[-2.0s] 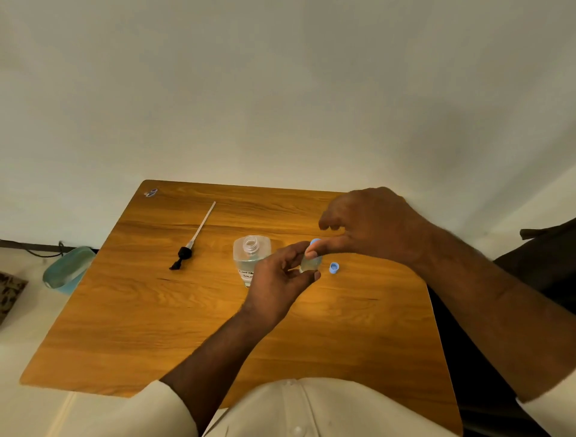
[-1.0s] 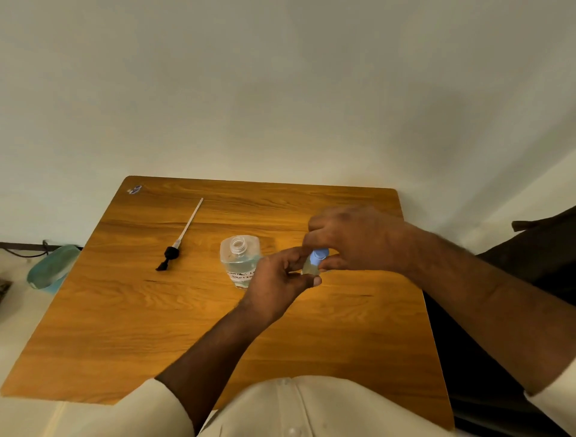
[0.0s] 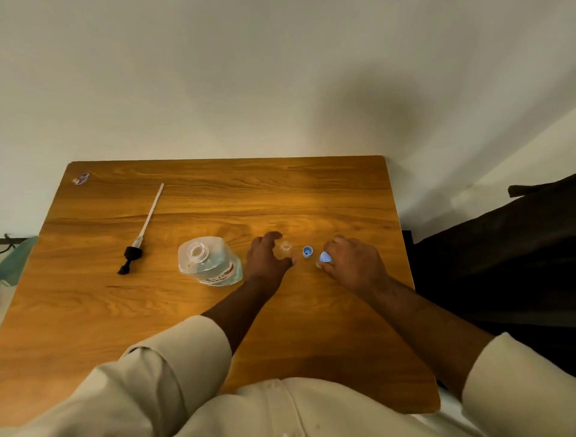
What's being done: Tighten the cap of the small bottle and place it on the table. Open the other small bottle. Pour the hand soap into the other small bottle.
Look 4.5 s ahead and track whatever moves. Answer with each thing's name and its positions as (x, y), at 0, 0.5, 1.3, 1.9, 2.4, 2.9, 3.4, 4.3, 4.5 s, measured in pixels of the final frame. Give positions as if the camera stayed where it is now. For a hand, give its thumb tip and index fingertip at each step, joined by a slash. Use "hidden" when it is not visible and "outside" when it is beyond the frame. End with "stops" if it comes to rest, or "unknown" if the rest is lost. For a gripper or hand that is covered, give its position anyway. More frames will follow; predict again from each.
small clear bottle with blue cap: (323, 260) (325, 256) (310, 264) (310, 264) (310, 264) (310, 264) hidden hidden hidden
small clear bottle: (286, 249) (285, 247) (134, 293) (93, 294) (74, 299) (53, 292) (39, 296) (42, 288) (46, 287)
clear hand soap bottle: (210, 261) (210, 261) (211, 262) (207, 262) (204, 252) (182, 209) (174, 193) (178, 175) (178, 168)
left hand: (294, 260)/(280, 236) (295, 249)/(287, 238) (158, 292)/(140, 277) (123, 294)/(102, 273) (105, 299)/(95, 277) (82, 299)/(76, 264) (55, 308)/(71, 254) (60, 297)/(74, 243) (64, 298)/(75, 243)
right hand: (318, 257)/(324, 250) (321, 260)/(329, 249) (190, 290)/(206, 229) (162, 264)/(186, 235) (156, 273)/(175, 237) (126, 254)/(114, 209) (112, 255)/(87, 203) (121, 244)/(90, 195) (126, 242)/(90, 195)

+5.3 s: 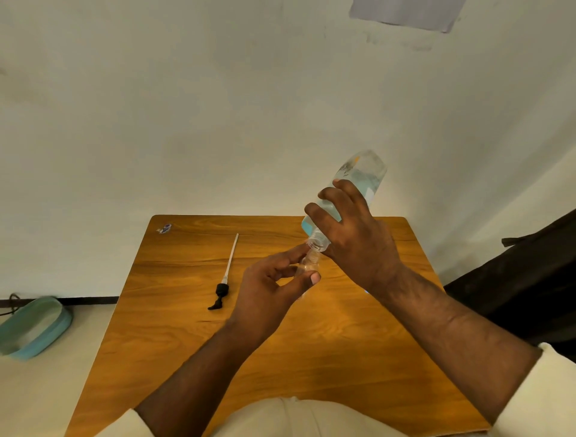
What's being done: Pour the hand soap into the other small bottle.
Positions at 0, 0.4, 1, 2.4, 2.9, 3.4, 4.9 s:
clear hand soap bottle: (346, 196) (351, 196) (352, 200) (346, 204) (344, 203) (344, 204) (351, 220)

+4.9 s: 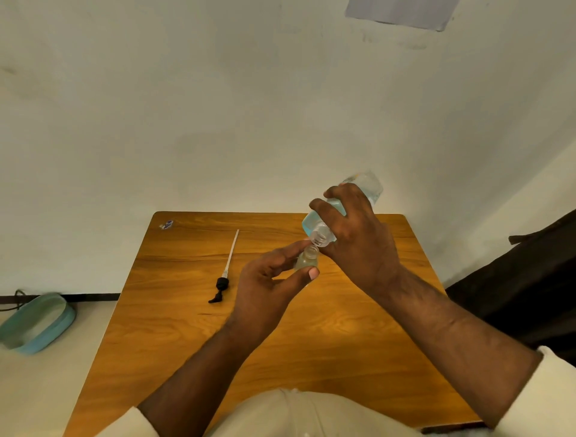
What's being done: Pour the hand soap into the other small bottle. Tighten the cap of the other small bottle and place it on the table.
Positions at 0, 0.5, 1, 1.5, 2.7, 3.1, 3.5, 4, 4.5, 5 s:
small clear bottle: (308, 258) (330, 273) (348, 275) (367, 272) (396, 261) (403, 259) (406, 258) (413, 258) (403, 252) (400, 272)
small blue cap: hidden hidden (396, 271) (382, 277) (464, 240) (463, 242) (441, 245) (455, 241) (429, 236) (408, 263)
clear hand soap bottle: (342, 206) (331, 275) (333, 281) (325, 279) stops
left hand: (314, 267)/(307, 238) (339, 282)/(331, 258) (357, 283)/(346, 263) (377, 279)/(366, 261) (406, 270)/(395, 249) (415, 265)/(401, 247) (414, 268)/(407, 245) (417, 272)/(426, 256) (409, 261)/(397, 239) (379, 291)/(366, 267)
right hand: (315, 240)/(317, 203) (313, 263)/(320, 249) (322, 284)/(324, 255) (365, 277)/(364, 270) (419, 257)/(414, 241) (418, 260)/(422, 241) (425, 227)/(414, 223) (420, 253)/(414, 238) (403, 243)/(417, 243) (401, 270)/(398, 265)

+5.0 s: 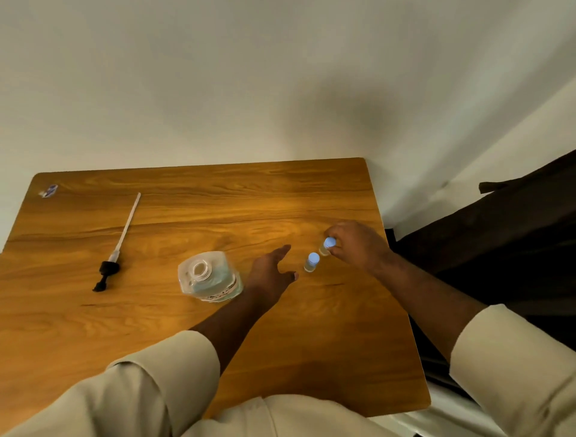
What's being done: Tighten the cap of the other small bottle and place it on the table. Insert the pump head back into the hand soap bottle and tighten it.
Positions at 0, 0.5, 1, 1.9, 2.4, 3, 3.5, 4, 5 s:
clear hand soap bottle: (210, 277) (210, 277) (210, 277) (210, 277) (210, 277) (210, 277) (205, 288) (209, 284) (203, 288)
black pump head with tube: (109, 268) (109, 268) (109, 268) (105, 265) outside (99, 206) (186, 255) (195, 262) (193, 268)
left hand: (295, 274)/(286, 242) (301, 277)/(293, 245) (231, 271)/(217, 230) (51, 323)/(50, 304) (55, 272)/(51, 247) (186, 272)/(174, 228) (208, 297)/(196, 254) stops
right hand: (326, 247)/(326, 239) (324, 259)/(321, 237) (238, 257)/(231, 227) (116, 286)/(95, 286) outside (31, 214)/(38, 183) (179, 267)/(170, 248) (191, 275)/(184, 257) (203, 288)/(196, 276)

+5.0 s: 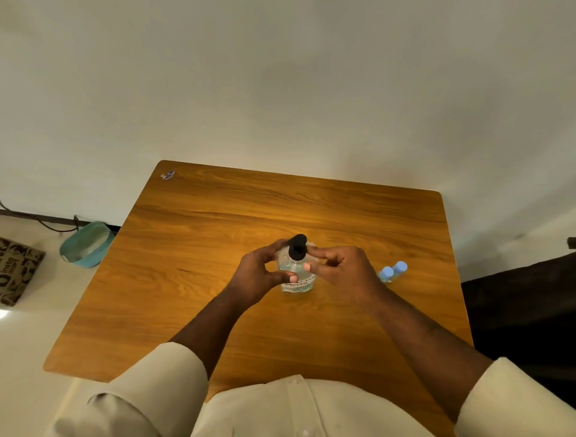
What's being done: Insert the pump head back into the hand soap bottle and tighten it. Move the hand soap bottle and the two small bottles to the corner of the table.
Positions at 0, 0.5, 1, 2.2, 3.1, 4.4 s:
clear hand soap bottle: (297, 270) (299, 270) (301, 269) (301, 269) (226, 217) (184, 178)
black pump head with tube: (298, 250) (298, 246) (299, 246) (300, 244) (203, 180) (160, 134)
left hand: (299, 280)/(297, 242) (299, 278)/(292, 241) (298, 280)/(287, 240) (300, 278)/(289, 243) (207, 223)/(193, 187) (269, 232)/(258, 211)
right hand: (303, 268)/(301, 256) (290, 260)/(306, 248) (288, 259)/(300, 244) (292, 247)/(309, 251) (189, 183)/(201, 178) (333, 222)/(327, 218)

